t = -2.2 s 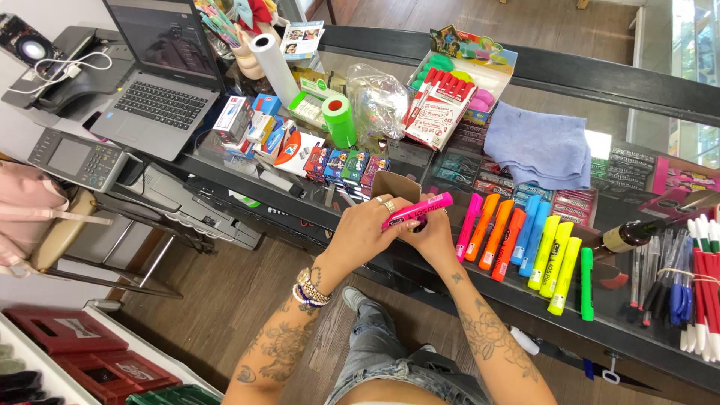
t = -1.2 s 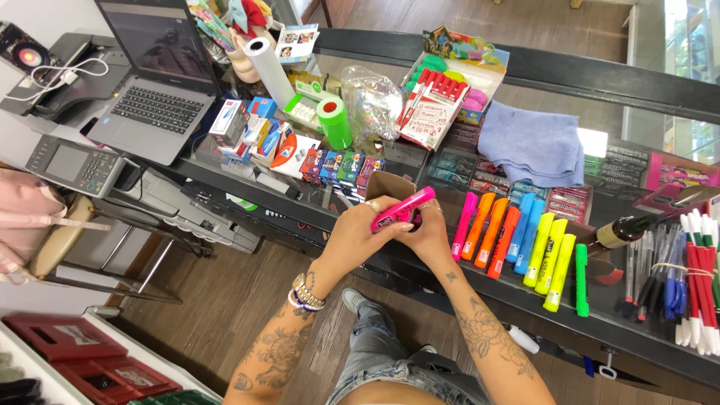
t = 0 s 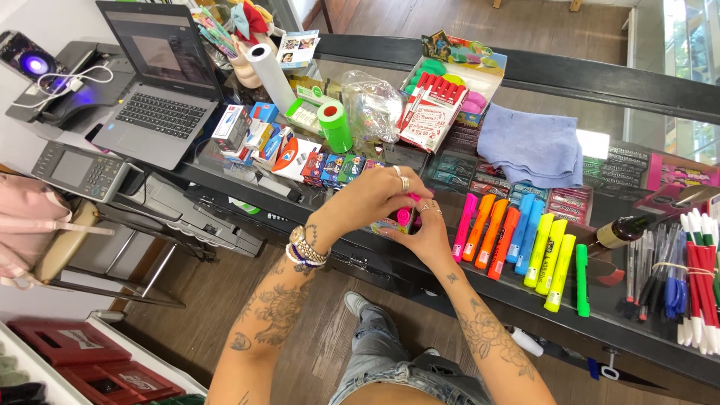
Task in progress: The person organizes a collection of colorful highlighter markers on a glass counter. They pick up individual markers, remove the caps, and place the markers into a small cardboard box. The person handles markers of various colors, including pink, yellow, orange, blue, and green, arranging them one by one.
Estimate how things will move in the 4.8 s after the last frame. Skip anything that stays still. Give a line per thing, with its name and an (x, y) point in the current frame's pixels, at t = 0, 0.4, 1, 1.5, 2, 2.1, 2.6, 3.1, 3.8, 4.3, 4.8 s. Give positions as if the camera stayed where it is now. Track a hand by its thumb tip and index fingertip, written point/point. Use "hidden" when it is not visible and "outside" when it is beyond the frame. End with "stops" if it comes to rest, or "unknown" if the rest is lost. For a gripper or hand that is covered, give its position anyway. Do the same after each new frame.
pink highlighter: (465, 226) (465, 226) (465, 226) (465, 226) (465, 247) (449, 264) (458, 289) (477, 289) (439, 300) (440, 290) (430, 286)
left hand: (417, 200)/(425, 199) (421, 203)/(428, 203) (411, 193)/(414, 182) (371, 211)/(380, 193) (368, 268)/(406, 282) (376, 272)/(404, 305) (377, 283)/(375, 243) (386, 304)/(390, 340) (442, 277)/(460, 232) (438, 278)/(448, 234) (422, 279)/(409, 261)
right hand: (383, 233)/(404, 202) (382, 232)/(405, 202) (383, 235)/(411, 196) (447, 225)/(472, 216) (459, 254)/(455, 251) (454, 277)/(450, 268) (461, 302)/(450, 295) (487, 291)/(455, 295) (444, 304)/(431, 323) (461, 297)/(435, 319) (452, 288)/(428, 308)

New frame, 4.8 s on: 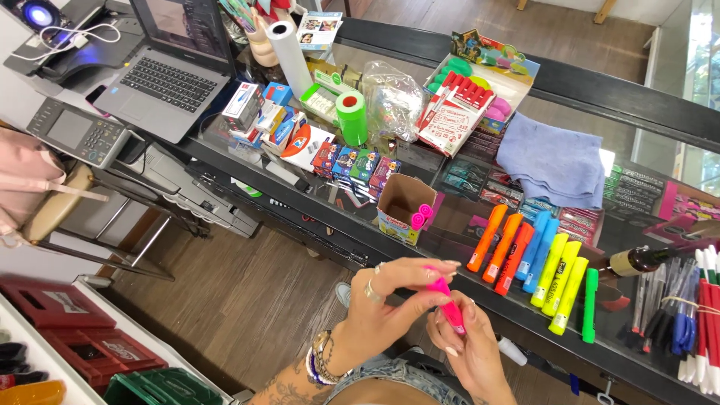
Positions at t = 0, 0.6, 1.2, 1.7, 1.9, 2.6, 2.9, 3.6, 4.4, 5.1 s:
pink highlighter: (447, 301) (451, 313) (391, 235) (418, 196) (425, 196) (434, 202) stops
left hand: (444, 297)/(434, 277) (452, 322)/(437, 298) (373, 254)/(353, 242) (421, 191)/(423, 178) (428, 193)/(437, 182) (434, 201)/(442, 196) (439, 235)/(431, 178) (438, 239)/(428, 169) (418, 235)/(410, 206) (428, 224)/(421, 211)
right hand: (465, 303)/(437, 320) (477, 325)/(444, 318) (436, 294)/(445, 259) (399, 235)/(430, 197) (400, 234)/(440, 190) (401, 232)/(432, 192) (403, 237)/(433, 194) (407, 240)/(442, 195) (400, 237)/(435, 190) (399, 237)/(431, 190)

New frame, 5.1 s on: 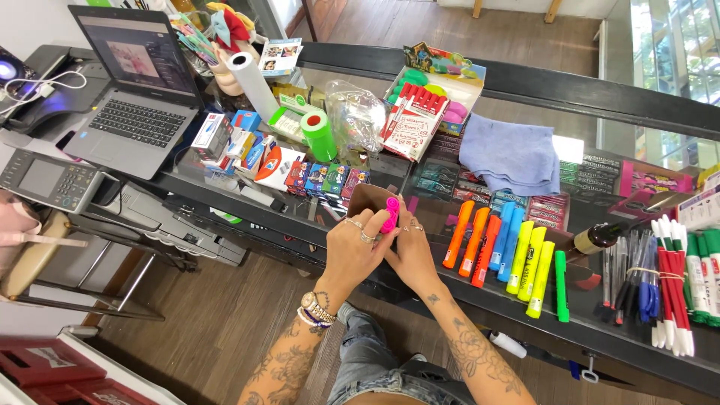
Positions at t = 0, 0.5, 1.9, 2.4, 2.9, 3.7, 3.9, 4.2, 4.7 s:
pink highlighter: (387, 225) (389, 226) (392, 226) (390, 228) (398, 230) (399, 229) (398, 232) (377, 220) (397, 235)
left hand: (397, 229)/(388, 216) (399, 227)/(385, 218) (395, 227)/(391, 218) (393, 229)/(388, 222) (393, 228)/(397, 224) (389, 226)/(399, 223) (390, 229)/(397, 225) (390, 229)/(404, 232) (387, 231)/(396, 231)
right hand: (374, 245)/(398, 195) (374, 245)/(396, 200) (380, 244)/(395, 205) (376, 243)/(394, 204) (381, 247)/(395, 208) (380, 246)/(391, 213) stops

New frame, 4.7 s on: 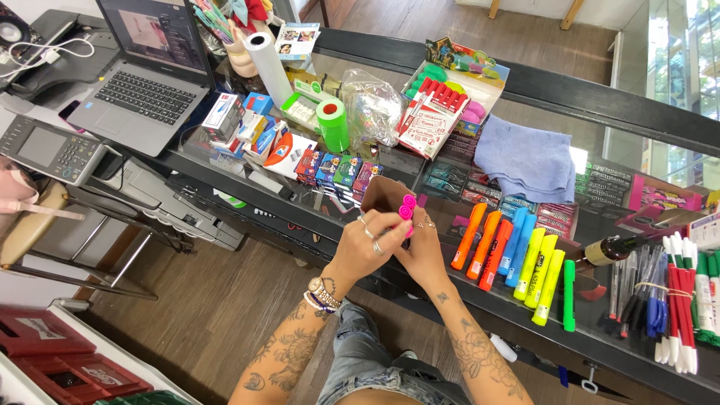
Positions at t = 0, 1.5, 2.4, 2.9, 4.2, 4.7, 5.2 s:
pink highlighter: (407, 231) (398, 224) (401, 219) (398, 210) (400, 217) stops
left hand: (399, 225)/(409, 225) (398, 224)/(412, 222) (402, 225)/(401, 211) (404, 222)/(408, 211) (406, 221)/(406, 208) (399, 224)/(406, 217) (402, 223)/(407, 207)

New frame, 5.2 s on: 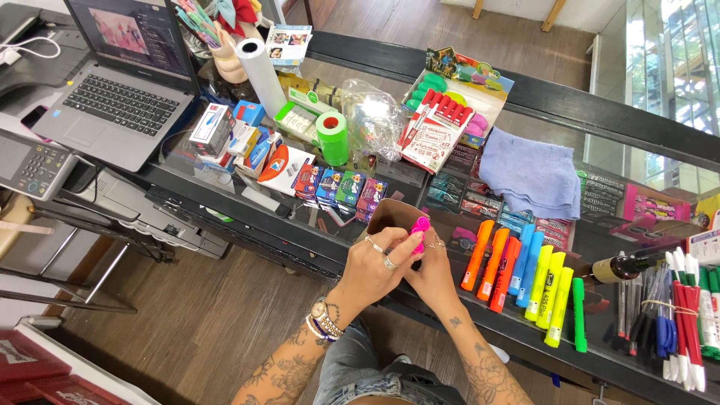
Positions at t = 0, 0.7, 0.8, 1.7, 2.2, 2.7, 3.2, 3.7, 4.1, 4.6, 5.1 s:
small open cardboard box: (395, 226) (394, 225) (396, 225) (396, 227) (396, 229) (404, 232) (403, 230) (405, 231) (403, 231) (405, 230) (416, 233)
left hand: (417, 250)/(423, 234) (421, 251)/(421, 234) (422, 251)/(422, 236) (423, 260)/(404, 235) (473, 252)/(420, 259) (468, 261)/(432, 257) (462, 261)/(435, 245) (475, 254)/(443, 245) (454, 253)/(435, 239) (457, 255)/(425, 241) (471, 274)/(423, 239)
right hand: (390, 258)/(406, 236) (396, 258)/(410, 238) (397, 258)/(411, 237) (396, 262)/(417, 233) stops

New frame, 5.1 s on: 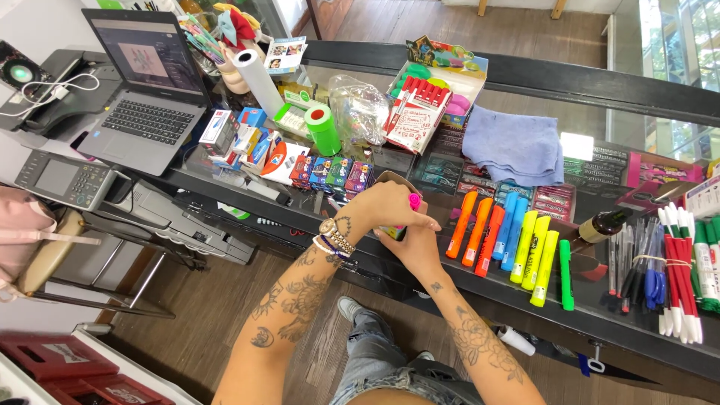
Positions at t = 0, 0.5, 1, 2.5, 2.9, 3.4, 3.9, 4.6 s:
yellow highlighter: (546, 268) (546, 268) (546, 268) (546, 268) (546, 268) (560, 258) (564, 256) (414, 252)
left hand: (439, 234)/(403, 211) (445, 215)/(401, 210) (375, 180)/(372, 182) (382, 246)/(348, 182) (359, 243)/(332, 201) (359, 249)/(342, 221) (426, 285)/(422, 259) (399, 263)/(399, 249)
right hand: (372, 226)/(400, 210) (379, 247)/(431, 200) (491, 286)/(506, 268) (484, 248)/(491, 256) (431, 292)/(435, 295) (533, 296)/(553, 286) (556, 273)/(577, 273) (455, 248)/(455, 248)

